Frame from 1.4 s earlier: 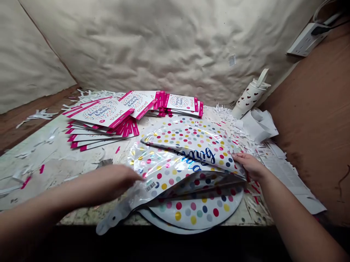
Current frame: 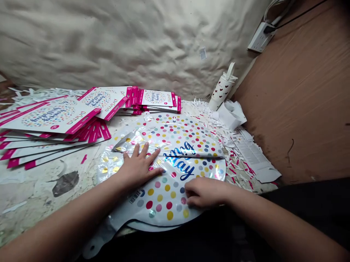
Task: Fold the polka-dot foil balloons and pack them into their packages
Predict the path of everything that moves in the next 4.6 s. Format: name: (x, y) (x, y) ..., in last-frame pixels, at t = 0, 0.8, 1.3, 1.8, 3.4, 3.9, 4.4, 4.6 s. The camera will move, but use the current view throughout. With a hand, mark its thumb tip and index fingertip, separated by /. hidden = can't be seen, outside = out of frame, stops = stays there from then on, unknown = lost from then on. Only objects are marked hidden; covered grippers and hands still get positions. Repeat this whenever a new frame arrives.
polka-dot foil birthday balloon: (172, 149) (171, 146) (156, 142) (148, 137) (152, 134) (146, 137) stops
left hand: (164, 169)/(160, 149) (177, 167)/(169, 148) (179, 172)/(175, 153) (149, 173)/(149, 161) unknown
right hand: (188, 203)/(189, 199) (204, 171)/(206, 156) (177, 136)/(191, 118) (145, 156)/(136, 141) (137, 150)/(135, 145) (123, 163)/(129, 152) (126, 161)/(129, 150) (126, 160)/(131, 150)

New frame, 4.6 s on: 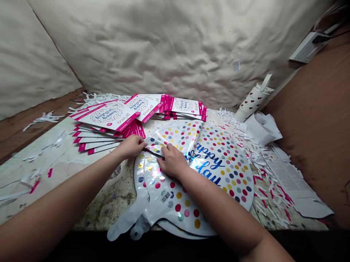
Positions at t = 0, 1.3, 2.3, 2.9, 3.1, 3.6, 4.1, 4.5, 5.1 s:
polka-dot foil birthday balloon: (176, 140) (192, 158) (193, 158) (182, 184) (178, 178) (176, 170) (173, 172) (202, 190) (199, 168)
left hand: (149, 143)/(142, 148) (177, 178)/(179, 183) (186, 189)/(185, 191) (205, 172)/(209, 161) (198, 178)/(202, 164) (174, 187)/(175, 168) (185, 207)/(182, 179) (180, 186)/(192, 175) (190, 179)/(184, 186)
right hand: (158, 158)/(162, 150) (208, 175)/(197, 170) (198, 184)/(192, 174) (212, 195)/(202, 191) (216, 193)/(210, 196) (206, 164)/(208, 171) (206, 180)/(197, 173) (219, 192)/(230, 168) (213, 173)/(212, 181)

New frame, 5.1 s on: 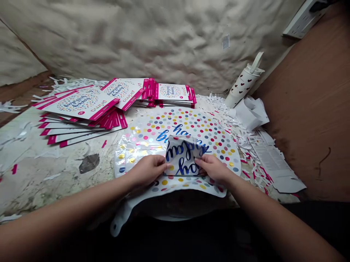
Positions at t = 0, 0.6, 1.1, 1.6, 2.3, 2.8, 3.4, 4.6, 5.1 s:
polka-dot foil birthday balloon: (182, 156) (182, 158) (195, 160) (208, 195) (189, 179) (208, 155) (202, 163) (192, 144) hidden
white and pink balloon package: (276, 166) (276, 166) (279, 162) (289, 115) (160, 158) (157, 180) (160, 181) (194, 145) (187, 158)
left hand: (171, 168)/(166, 175) (174, 160)/(168, 162) (187, 160)/(185, 155) (193, 193)/(207, 188) (175, 165)/(186, 164) (180, 177)/(177, 177) (190, 176)/(189, 173) (180, 161)/(152, 103) (177, 161)/(175, 133)
right hand: (196, 160)/(196, 168) (174, 179)/(178, 150) (264, 165)/(274, 158) (305, 144)/(295, 126) (200, 173)/(194, 168) (213, 158)/(215, 156) (206, 166)/(206, 163) (205, 156)/(210, 140) (208, 149)/(207, 138)

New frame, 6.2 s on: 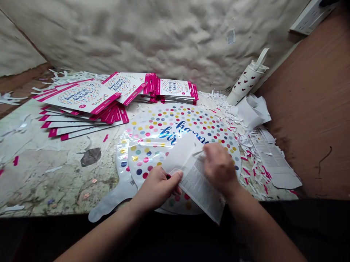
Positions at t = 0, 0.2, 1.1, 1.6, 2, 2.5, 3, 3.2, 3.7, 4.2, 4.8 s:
white and pink balloon package: (196, 178) (190, 169) (179, 154) (179, 148) (177, 148) (176, 159) (200, 149) (93, 83) (92, 96) stops
white adhesive backing strip: (198, 154) (253, 147) hidden hidden hidden hidden hidden hidden hidden hidden hidden
left hand: (184, 173)/(181, 193) (177, 168)/(175, 184) (171, 179)/(167, 178) (177, 181)/(177, 188) (168, 166)/(170, 168) (161, 162)/(161, 157) (142, 149)/(155, 134) (77, 101)/(86, 90) (168, 207)/(172, 195) (159, 179)/(161, 183) (138, 166)/(146, 173)
right hand: (216, 152)/(209, 150) (244, 147)/(244, 141) (193, 179)/(191, 179) (188, 170)/(179, 162) (183, 180)/(174, 171) (197, 185)/(198, 189) (220, 149)/(221, 132) (214, 153)/(213, 142) (198, 206)/(187, 206) (185, 199)/(187, 188) (229, 189)/(216, 168)

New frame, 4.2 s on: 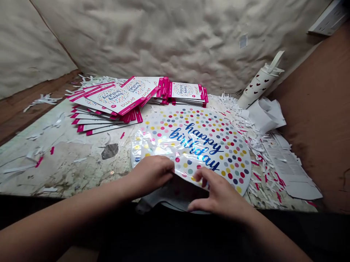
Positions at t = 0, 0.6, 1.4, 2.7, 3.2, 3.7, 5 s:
polka-dot foil birthday balloon: (194, 151) (194, 150) (193, 131) (177, 126) (169, 128) (234, 87) (185, 167)
left hand: (169, 175)/(171, 179) (150, 162)/(157, 169) (157, 129)/(154, 126) unknown
right hand: (193, 196)/(196, 186) (238, 192)/(225, 169) (229, 129)/(235, 132) (153, 147)/(157, 123) (165, 151)/(159, 143) (234, 93)/(231, 94) (204, 182)/(195, 181)

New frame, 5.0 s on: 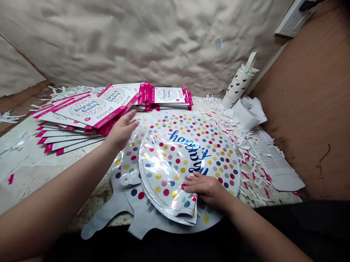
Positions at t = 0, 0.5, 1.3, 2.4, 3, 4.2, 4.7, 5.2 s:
polka-dot foil birthday balloon: (170, 178) (171, 176) (165, 164) (179, 164) (173, 162) hidden (192, 184) (210, 159)
white and pink balloon package: (277, 167) (277, 167) (277, 167) (277, 167) (277, 167) (252, 112) (163, 166) (162, 184)
left hand: (148, 125)/(152, 120) (179, 169)/(185, 153) (170, 201)/(170, 175) (164, 176)/(162, 181) (155, 157)/(154, 158) unknown
right hand: (192, 191)/(183, 191) (204, 184)/(199, 187) (186, 179)/(179, 168) (190, 167)/(188, 171) unknown

